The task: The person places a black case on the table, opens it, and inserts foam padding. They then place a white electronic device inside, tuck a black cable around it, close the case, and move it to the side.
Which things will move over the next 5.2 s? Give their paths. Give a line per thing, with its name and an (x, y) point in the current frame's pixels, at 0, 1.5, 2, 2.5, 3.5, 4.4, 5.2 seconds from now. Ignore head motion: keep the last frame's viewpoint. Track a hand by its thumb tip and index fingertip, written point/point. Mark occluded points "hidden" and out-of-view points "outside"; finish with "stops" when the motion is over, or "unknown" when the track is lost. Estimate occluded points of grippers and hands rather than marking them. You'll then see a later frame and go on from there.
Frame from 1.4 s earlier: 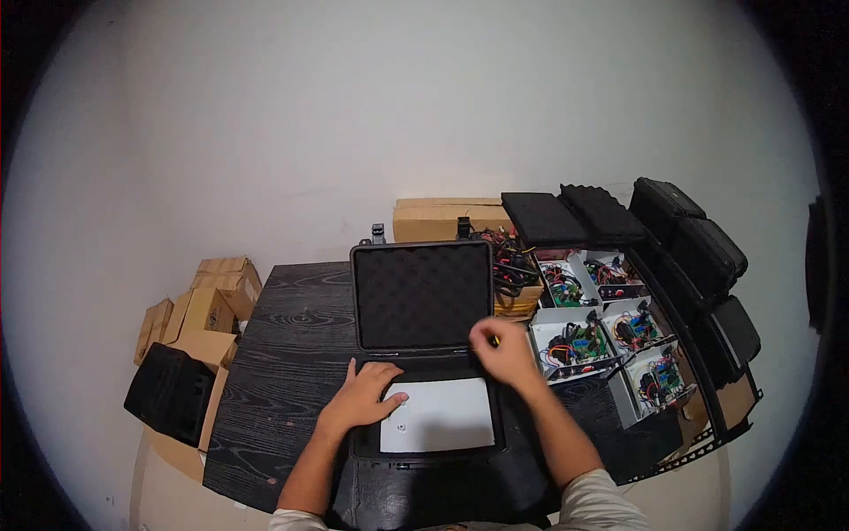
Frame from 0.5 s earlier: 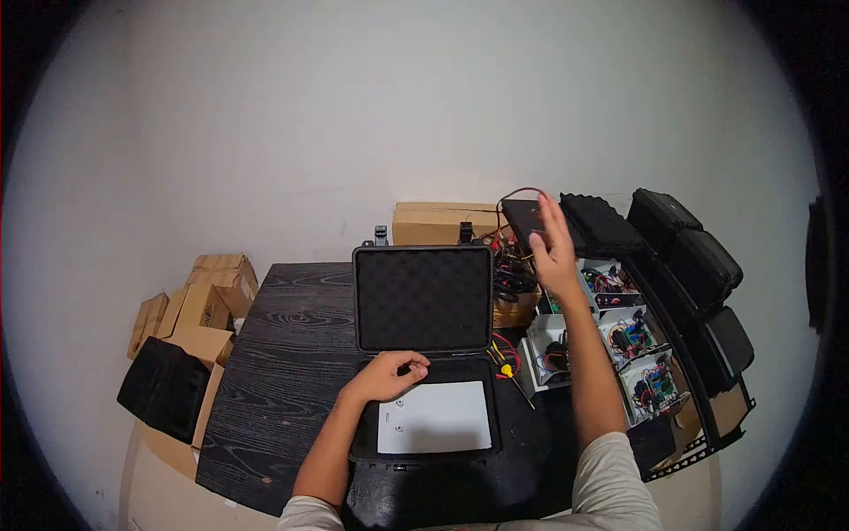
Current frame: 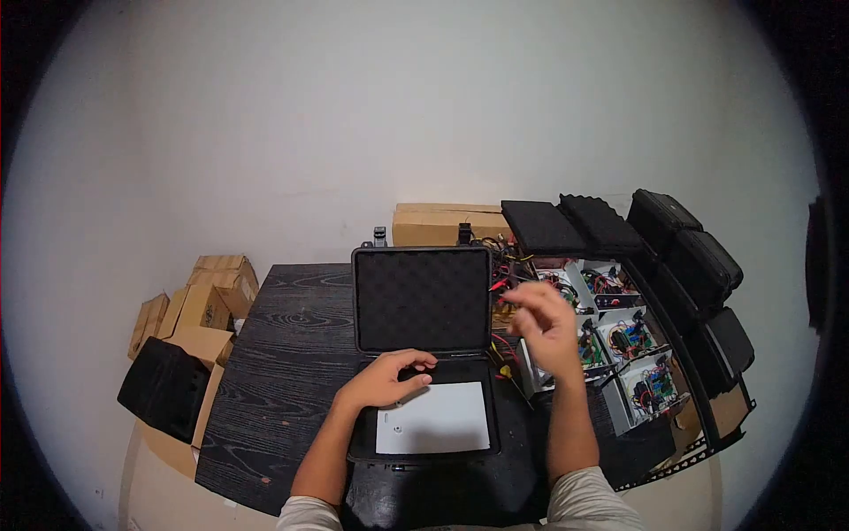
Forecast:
red and black test lead cable: (504, 292) (470, 358) (447, 372) (434, 348) (399, 356) (438, 391) (393, 363)
left hand: (430, 380)/(434, 361) (435, 383)/(441, 382) (429, 383)/(432, 397) (409, 361)/(419, 383) (350, 326)/(373, 302) (432, 394)/(440, 430) (357, 340)/(389, 345)
right hand: (517, 317)/(507, 297) (527, 325)/(525, 317) (463, 367)/(454, 357) (513, 329)/(515, 303) (444, 373)/(434, 355) (455, 377)/(451, 372) (445, 368)/(443, 359)

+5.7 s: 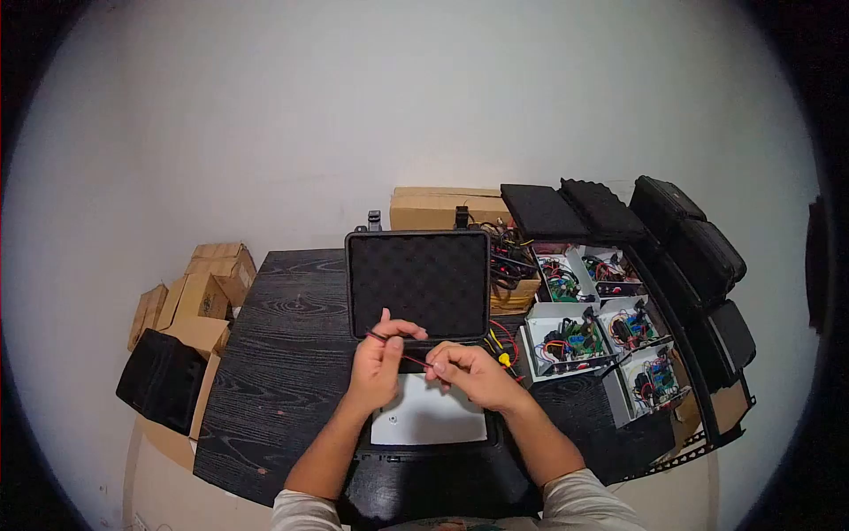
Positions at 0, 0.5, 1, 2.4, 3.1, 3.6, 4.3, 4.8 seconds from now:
red and black test lead cable: (402, 354) (431, 379) (422, 391) (421, 388) (384, 343) (419, 359) (422, 393) (419, 388)
left hand: (398, 337)/(415, 330) (440, 394)/(440, 408) (407, 396)/(418, 424) (408, 380)/(412, 419) (347, 320)/(380, 315) (429, 368)/(438, 370) (425, 389)/(424, 415) (396, 369)/(399, 412)
right hand: (434, 364)/(426, 373) (448, 364)/(444, 362) (443, 377)/(444, 384) (445, 370)/(441, 363) (429, 376)/(426, 380) (455, 359)/(429, 369) (444, 371)/(435, 359) (441, 375)/(437, 372)

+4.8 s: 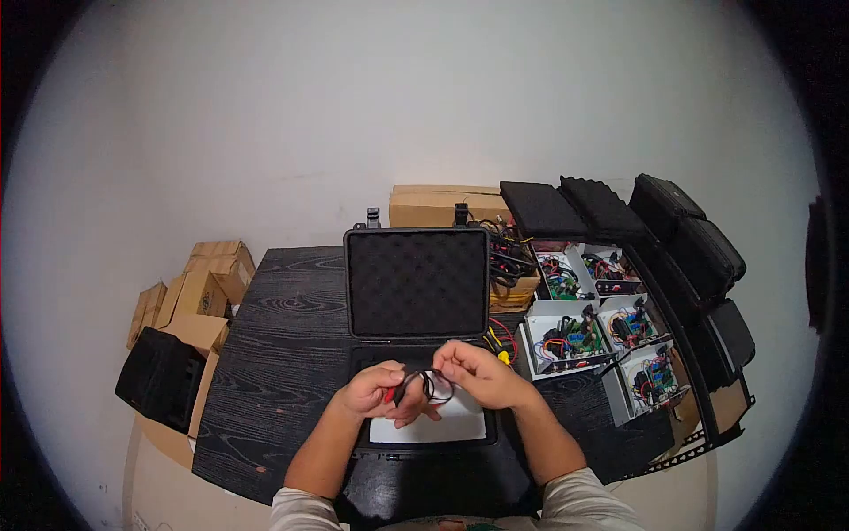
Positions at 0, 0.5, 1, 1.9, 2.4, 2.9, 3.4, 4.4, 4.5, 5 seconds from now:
red and black test lead cable: (418, 386) (398, 360) (392, 351) (430, 371) (423, 383) (419, 395) (417, 390) (343, 393) (343, 400) (350, 407)
left hand: (395, 367)/(398, 410) (373, 340)/(389, 377) (368, 320)/(397, 327) (424, 345)/(434, 377) (414, 343)/(433, 389) (412, 348)/(426, 404) (409, 334)/(430, 370) (341, 402)/(336, 379) (343, 413)/(337, 388) (355, 417)/(347, 402)
right hand: (440, 373)/(436, 370) (435, 354)/(427, 343) (418, 385)/(405, 373) (418, 385)/(424, 343) (424, 392)/(420, 371) (425, 406)/(420, 382) (424, 399)/(418, 380) (353, 384)/(340, 377) (353, 393)/(336, 388) (359, 407)/(347, 398)

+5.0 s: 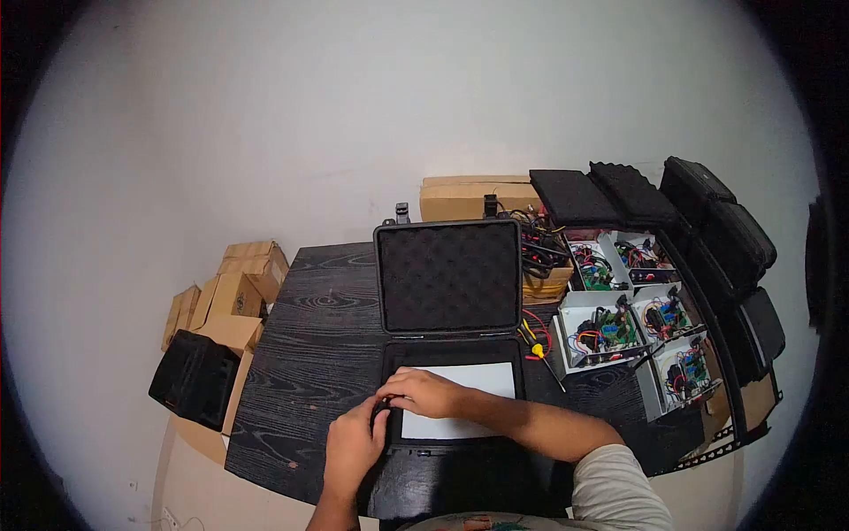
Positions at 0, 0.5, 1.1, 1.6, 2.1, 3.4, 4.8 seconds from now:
thick black cable with plug: hidden hidden hidden hidden (538, 223) (491, 330) (496, 326)
left hand: (386, 413)/(378, 399) (387, 402)/(380, 404) (391, 404)/(384, 401) (403, 401)/(388, 376) (418, 405)/(400, 371) (491, 375)/(502, 349) (485, 375)/(492, 364)
right hand: (391, 404)/(378, 395) (418, 364)/(408, 348) (534, 312)/(527, 303) (547, 289)/(543, 284) (537, 224)/(540, 213) (536, 279)/(535, 271) (532, 211)/(539, 224)

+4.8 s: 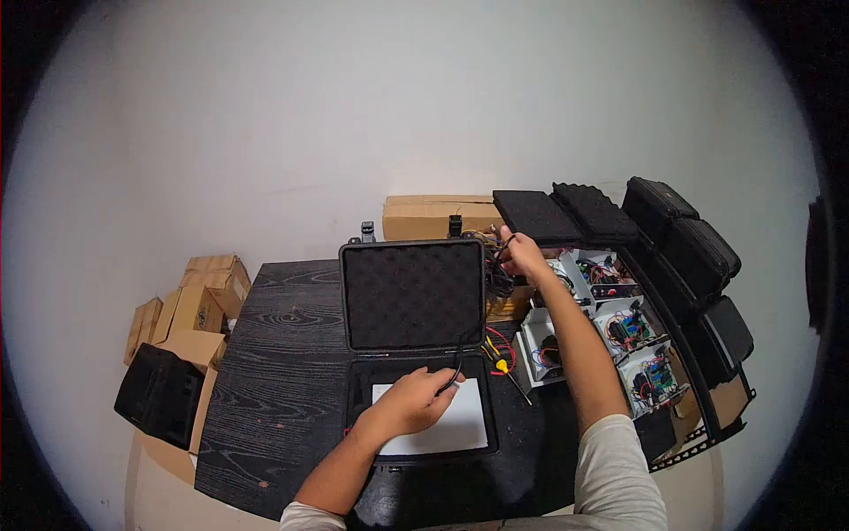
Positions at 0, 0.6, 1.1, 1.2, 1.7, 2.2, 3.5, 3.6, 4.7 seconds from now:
thick black cable with plug: (462, 342) (449, 334) (446, 333) (446, 333) (447, 330) (445, 327) (409, 337) (409, 336) (413, 342)
left hand: (453, 391)/(459, 380) (441, 372)/(446, 358) (435, 367)/(442, 353) (435, 366)/(442, 353) (432, 365)/(439, 353) (430, 359)/(435, 348) (395, 354)/(403, 381) (397, 355)/(406, 380) (402, 369)/(437, 358)
right hand: (495, 231)/(502, 244) (504, 251)/(503, 221) (503, 240)/(505, 209) (506, 239)/(504, 207) (502, 229)/(507, 218) (496, 236)/(500, 238) (513, 310)/(512, 308) (497, 314)/(505, 309) (546, 297)/(550, 306)

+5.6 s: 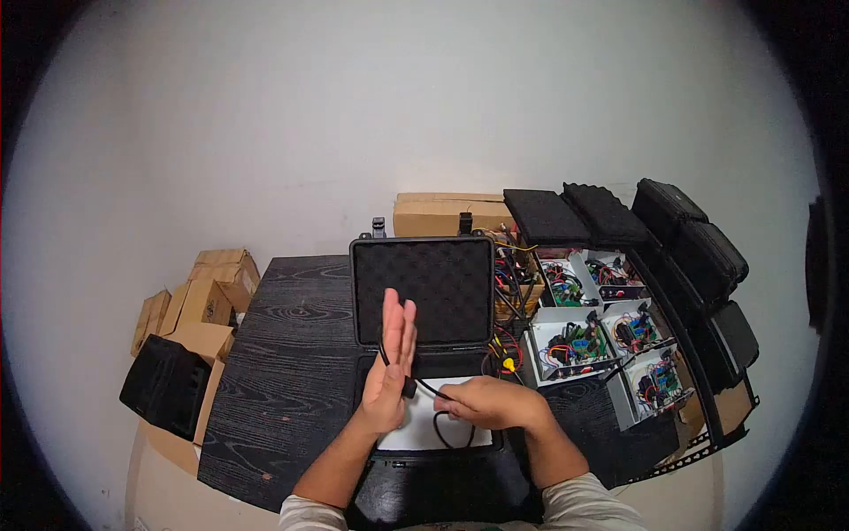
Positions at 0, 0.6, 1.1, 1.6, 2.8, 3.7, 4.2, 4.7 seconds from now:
thick black cable with plug: (422, 385) (451, 395) (427, 367) (394, 342) (403, 388) (413, 378) (419, 386) (397, 370)
left hand: (396, 363)/(396, 299) (447, 395)/(446, 425) (403, 339)/(429, 364) (354, 325)/(385, 342) (403, 335)/(416, 310) (432, 364)/(450, 362) (425, 399)/(413, 426) (374, 326)/(404, 332)
right hand: (442, 408)/(442, 404) (468, 398)/(465, 391) (501, 365)/(501, 364) (499, 389)/(498, 374) (443, 426)/(431, 419) (440, 420)/(444, 412) (455, 372)/(442, 365) (440, 396)/(430, 379)

